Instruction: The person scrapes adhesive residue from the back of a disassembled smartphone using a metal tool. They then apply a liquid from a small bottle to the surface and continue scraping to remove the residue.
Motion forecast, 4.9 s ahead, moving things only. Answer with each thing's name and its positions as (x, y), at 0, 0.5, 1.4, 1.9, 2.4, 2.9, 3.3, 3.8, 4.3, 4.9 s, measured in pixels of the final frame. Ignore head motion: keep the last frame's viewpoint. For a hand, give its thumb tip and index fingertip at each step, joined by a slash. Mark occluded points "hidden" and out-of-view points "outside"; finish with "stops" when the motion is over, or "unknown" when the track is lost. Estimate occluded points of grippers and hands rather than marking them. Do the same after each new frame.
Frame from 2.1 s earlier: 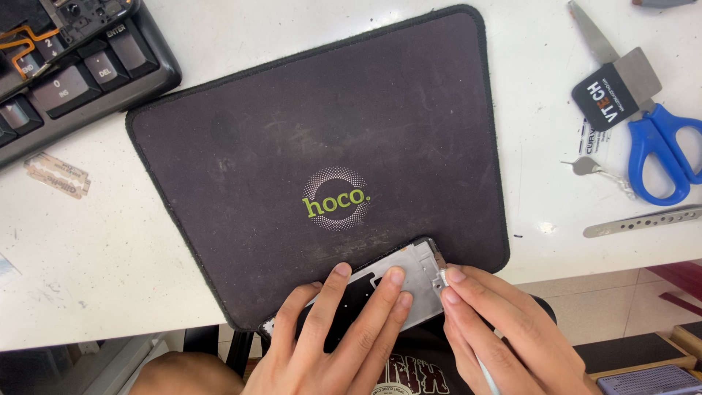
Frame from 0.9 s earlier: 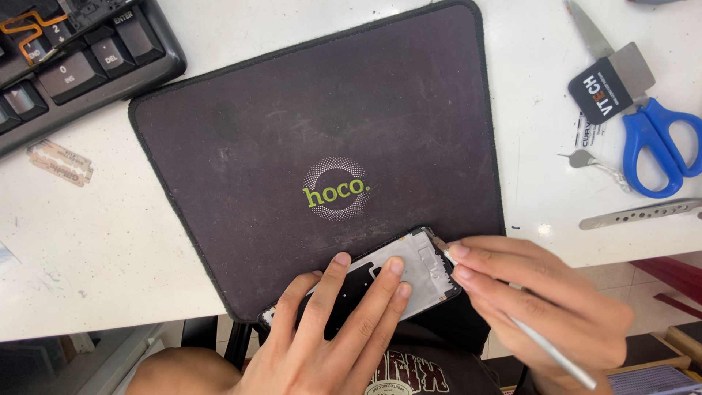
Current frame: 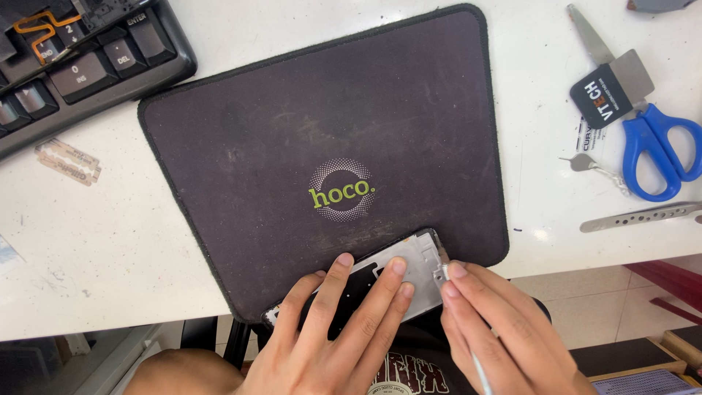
disassembled smartphone frame: (361, 296) (360, 292) (341, 293) (340, 291) (340, 292) (341, 294) (345, 288) (337, 289) (337, 289) (343, 289)
silver metal craft knife: (475, 355) (462, 349) (539, 293) (533, 289) (496, 294) (467, 300) (469, 301) (418, 306) (393, 314) (431, 306)
left hand: (382, 329)/(399, 290) (383, 324)/(398, 285) (350, 349)/(377, 287) (353, 358)/(377, 289) (350, 347)/(378, 284) (354, 342)/(383, 285) (351, 336)/(379, 285) (358, 343)/(375, 287) (364, 339)/(362, 289) (364, 343)/(374, 290)
right hand: (445, 304)/(451, 287) (434, 283)/(445, 267) (464, 260)/(465, 243) (451, 255)/(450, 240) (428, 263)/(428, 247) (404, 275)/(400, 260) (404, 277)/(400, 259) (367, 280)/(358, 262) (341, 289)/(333, 272) (380, 275)/(369, 260)

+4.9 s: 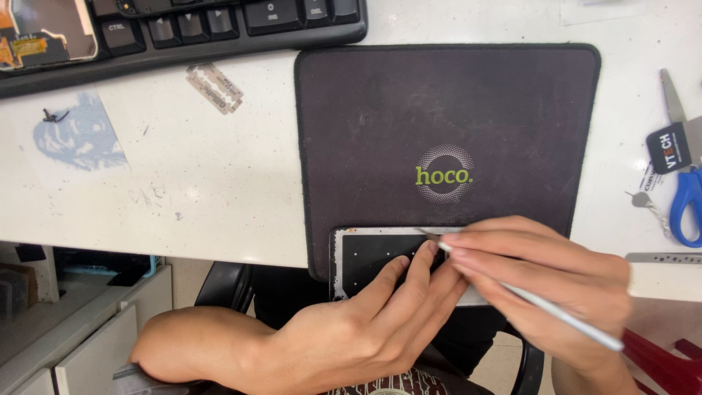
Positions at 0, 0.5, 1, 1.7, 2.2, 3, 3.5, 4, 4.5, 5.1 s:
silver metal craft knife: (516, 290) (602, 284) (596, 290) (580, 284) (594, 272) (602, 273) (597, 289) (586, 297) (589, 297) (595, 293)
left hand: (430, 318)/(449, 272) (421, 322)/(460, 271) (429, 318)/(460, 276) (427, 320)/(457, 273) (428, 322)/(458, 273) (416, 307)/(459, 271) (415, 311)/(444, 274) (410, 318)/(437, 286) (409, 311)/(437, 282) (417, 313)/(440, 281)
right hand: (462, 258)/(461, 241) (542, 266)/(547, 247) (528, 266)/(534, 248) (513, 262)/(521, 245) (527, 256)/(533, 234) (531, 256)/(531, 237) (547, 276)/(540, 256) (541, 285)/(535, 265) (534, 282)/(533, 268) (537, 277)/(540, 263)

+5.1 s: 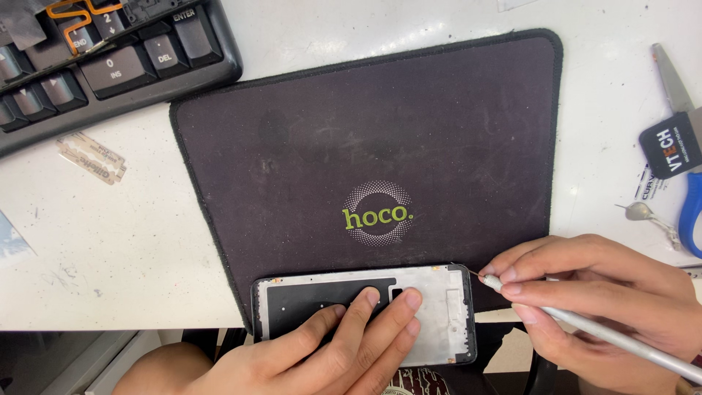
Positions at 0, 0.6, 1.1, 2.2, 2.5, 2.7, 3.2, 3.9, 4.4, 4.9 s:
disassembled smartphone frame: (364, 319) (363, 317) (376, 312) outside outside outside outside (506, 263) (609, 295) outside
silver metal craft knife: (585, 325) (584, 318) (500, 309) (665, 199) stops
left hand: (371, 363)/(397, 321) (371, 359)/(397, 319) (364, 359)/(401, 315) outside outside outside outside (460, 280)/(505, 238) (555, 303)/(628, 282) (673, 318)/outside
right hand: (516, 303)/(514, 292) (514, 302)/(510, 288) (450, 309)/(442, 287) outside outside/(438, 390) outside outside (555, 355)/(557, 346) (550, 182)/(544, 174) (553, 180)/(551, 175)

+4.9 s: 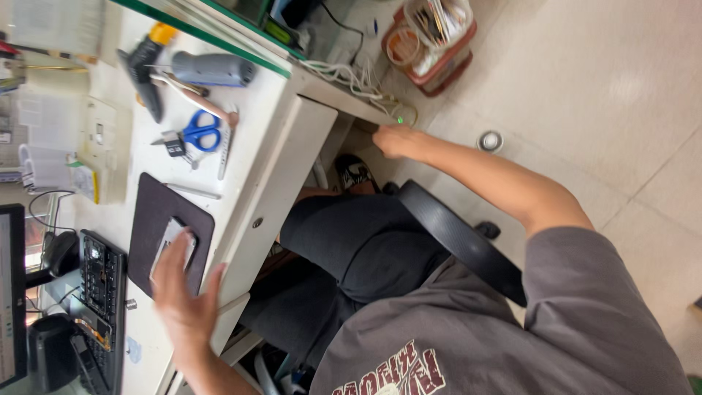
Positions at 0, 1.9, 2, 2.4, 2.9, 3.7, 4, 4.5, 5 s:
disassembled smartphone frame: (173, 250) (83, 348) (80, 351) (66, 351) (65, 353) (71, 351) (69, 351) (67, 351) (64, 349)
small squeeze bottle with blue nozzle: hidden hidden hidden (152, 289) (142, 318) (132, 324) (131, 323) (129, 323) (136, 316)
left hand: (227, 260)/(187, 232) (131, 367)/(119, 353) (126, 371)/(118, 354) (110, 375)/(105, 355) (100, 382)/(98, 358) (103, 383)/(103, 359) (102, 382)/(103, 359) stops

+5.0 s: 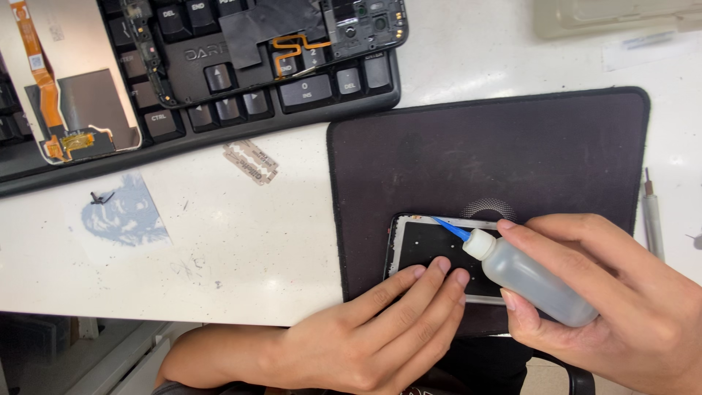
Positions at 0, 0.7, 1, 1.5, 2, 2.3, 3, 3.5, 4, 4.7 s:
disassembled smartphone frame: (478, 261) (482, 256) (477, 254) (468, 250) (464, 247) (471, 244) (485, 274) (484, 264) (477, 278) (483, 284)
silver metal craft knife: (654, 227) (654, 227) (654, 227) (654, 227) (654, 227) (654, 227) (654, 227) (654, 227) (688, 321) (627, 319)
small squeeze bottle with blue nozzle: (532, 278) (600, 286) (625, 290) (652, 298) (646, 312) (685, 328) outside outside stops
left hand: (427, 328)/(448, 292) (442, 322)/(450, 283) (444, 328)/(449, 283) (439, 329)/(445, 283) (437, 324)/(449, 280) (441, 319)/(458, 278) (478, 320)/(503, 292) (467, 314)/(495, 279) (479, 330)/(498, 293) (474, 351)/(491, 306)
right hand: (509, 288)/(509, 226) (574, 294)/(580, 231) (597, 297)/(609, 236) (618, 301)/(644, 243) (616, 315)/(648, 266) (657, 328)/(699, 277) (686, 237)/outside (631, 278)/(678, 273) (682, 321)/(701, 316) (630, 290)/(626, 276)

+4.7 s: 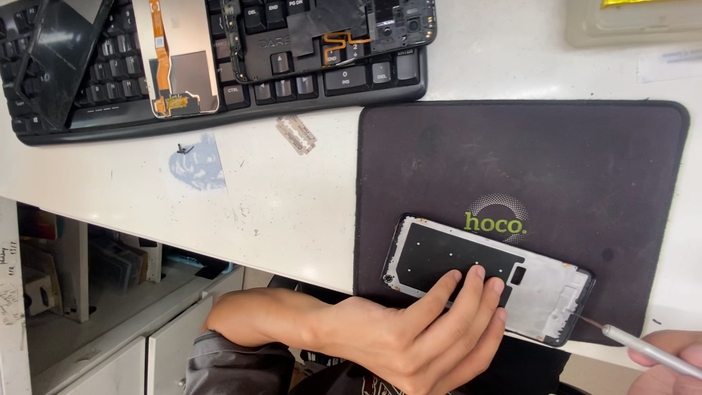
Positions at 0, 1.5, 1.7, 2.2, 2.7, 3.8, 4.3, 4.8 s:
disassembled smartphone frame: (488, 280) (464, 273) (463, 276) (466, 279) (465, 280) (472, 281) (472, 280) (480, 280)
silver metal craft knife: (658, 354) (613, 373) (614, 369) (640, 377) (645, 365) (650, 372) (655, 368) (641, 369)
right hand: (673, 329)/(673, 313) (593, 337)/(609, 316) (593, 341)/(611, 318) (598, 357)/(607, 319) (601, 327)/(610, 292) (603, 339)/(611, 305) (597, 322)/(597, 289) (589, 322)/(593, 287)

